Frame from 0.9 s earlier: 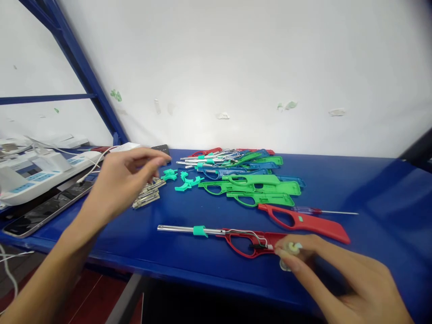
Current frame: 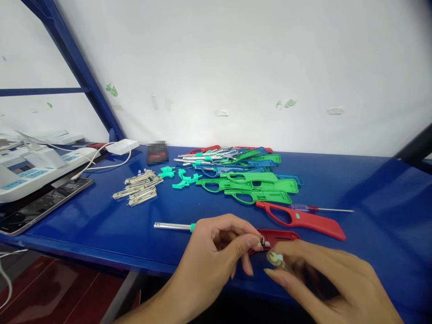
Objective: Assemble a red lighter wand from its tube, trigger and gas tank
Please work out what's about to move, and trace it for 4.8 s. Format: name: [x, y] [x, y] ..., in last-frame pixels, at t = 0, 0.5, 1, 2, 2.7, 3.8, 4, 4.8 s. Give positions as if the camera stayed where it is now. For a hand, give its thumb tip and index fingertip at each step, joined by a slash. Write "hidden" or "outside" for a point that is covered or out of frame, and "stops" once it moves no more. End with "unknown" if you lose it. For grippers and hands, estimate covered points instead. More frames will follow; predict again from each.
clear gas tank: [278, 261] [286, 264] [283, 263] [285, 261] [285, 263] [282, 269] [282, 270] [288, 256]
left hand: [262, 234]/[262, 243] [266, 239]/[259, 254] [265, 247]/[261, 261] [269, 248]/[257, 261] [269, 246]/[258, 273] [248, 264]/[257, 284] [248, 267]/[260, 288] [262, 254]/[269, 255]
right hand: [271, 268]/[270, 260] [264, 260]/[275, 263] [262, 263]/[272, 263] [263, 260]/[271, 260] [266, 263]/[271, 263] [266, 270]/[272, 271] [266, 267]/[276, 276] [271, 257]/[270, 254]

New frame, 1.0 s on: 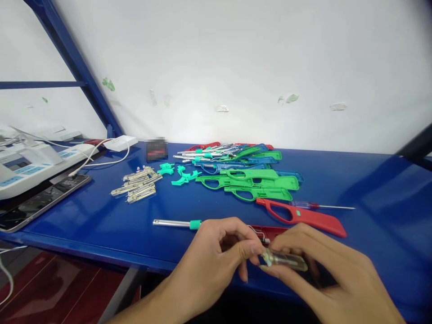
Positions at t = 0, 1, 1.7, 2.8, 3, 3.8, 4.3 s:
left hand: [266, 245]/[261, 259] [270, 245]/[257, 258] [269, 244]/[258, 270] [248, 261]/[258, 281] [249, 264]/[260, 286] [263, 252]/[270, 252] [262, 255]/[269, 267]
right hand: [263, 261]/[272, 260] [264, 258]/[271, 257] [266, 261]/[271, 260] [267, 267]/[272, 268] [267, 264]/[276, 273] [272, 255]/[271, 252] [274, 256]/[269, 253]

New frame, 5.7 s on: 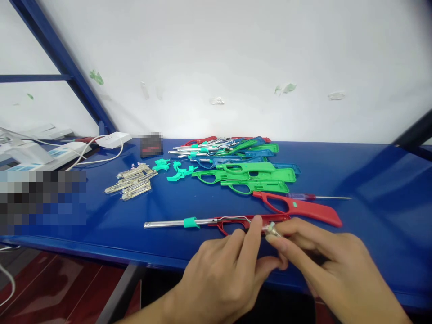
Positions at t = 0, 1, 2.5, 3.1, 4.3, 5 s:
left hand: [276, 259]/[259, 221] [282, 260]/[250, 210] [274, 254]/[259, 212] [274, 256]/[259, 213] [272, 260]/[259, 214] [272, 263]/[256, 215]
right hand: [270, 238]/[269, 249] [267, 238]/[265, 249] [265, 238]/[268, 258] [264, 237]/[271, 259] [263, 237]/[272, 262] [264, 244]/[266, 254]

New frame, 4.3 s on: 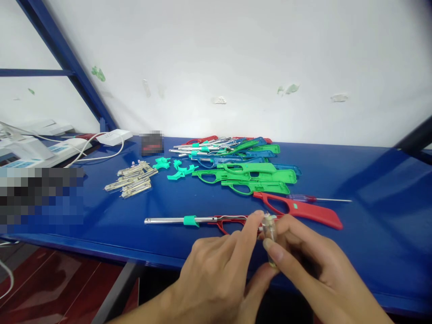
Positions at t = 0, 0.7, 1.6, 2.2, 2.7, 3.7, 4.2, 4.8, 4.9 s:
clear gas tank: [271, 238] [271, 238] [273, 239] [274, 244] [274, 245] [273, 244] [274, 244] [284, 241] [284, 242]
left hand: [272, 261]/[259, 214] [272, 264]/[256, 215] [277, 263]/[265, 218] [282, 269]/[258, 213] [279, 268]/[256, 212] [274, 265]/[259, 215] [276, 262]/[260, 216] [255, 250]/[274, 238] [253, 247]/[272, 243]
right hand: [263, 238]/[271, 263] [264, 245]/[265, 255] [262, 241]/[267, 263] [270, 243]/[262, 258] [289, 251]/[271, 235] [289, 248]/[273, 237] [276, 239]/[271, 266] [263, 243]/[265, 259] [263, 245]/[266, 261]

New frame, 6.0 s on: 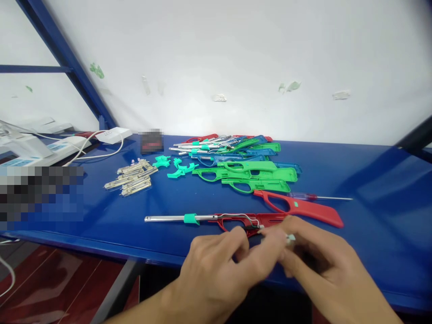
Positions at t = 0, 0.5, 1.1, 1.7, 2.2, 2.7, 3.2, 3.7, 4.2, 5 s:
clear gas tank: [288, 240] [292, 228] [304, 219] [283, 213] [283, 214] [284, 215] [292, 215] [295, 213] [296, 212] [306, 211]
red lighter half-shell with metal tube: [238, 221] [238, 221] [238, 221] [238, 221] [242, 223] [247, 223] [263, 226] [273, 228] [283, 231] [248, 225]
right hand: [267, 237]/[270, 253] [281, 225]/[287, 249] [298, 222]/[282, 216] [287, 225]/[269, 210] [284, 225]/[269, 213] [283, 225]/[270, 215] [287, 218]/[273, 211] [288, 216]/[273, 211] [289, 216]/[268, 203] [299, 217]/[289, 213]

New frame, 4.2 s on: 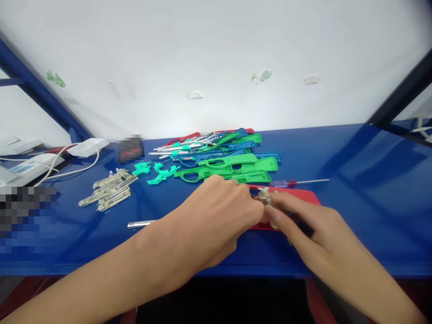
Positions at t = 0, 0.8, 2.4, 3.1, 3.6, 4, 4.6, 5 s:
clear gas tank: [267, 204] [279, 202] hidden hidden hidden [308, 214] stops
teal plastic trigger: [156, 180] hidden [194, 204] [216, 225] [221, 231] [226, 231] [227, 224] [223, 223]
red lighter half-shell with metal tube: [257, 226] [223, 225] [223, 225] [223, 225] [223, 225] [223, 225] [218, 227] [217, 228]
left hand: [231, 213]/[233, 233] [174, 191]/[180, 192] [180, 208]/[188, 210] [204, 227]/[216, 231] [213, 224]/[228, 227] [215, 217]/[226, 228] [204, 220]/[215, 220] [206, 221]/[215, 221]
right hand: [266, 208]/[248, 198] [276, 207]/[268, 204] [267, 229]/[261, 219] [257, 236]/[250, 226] [258, 241]/[248, 225] [230, 236]/[223, 222] [254, 233]/[229, 225] [250, 228]/[223, 221]

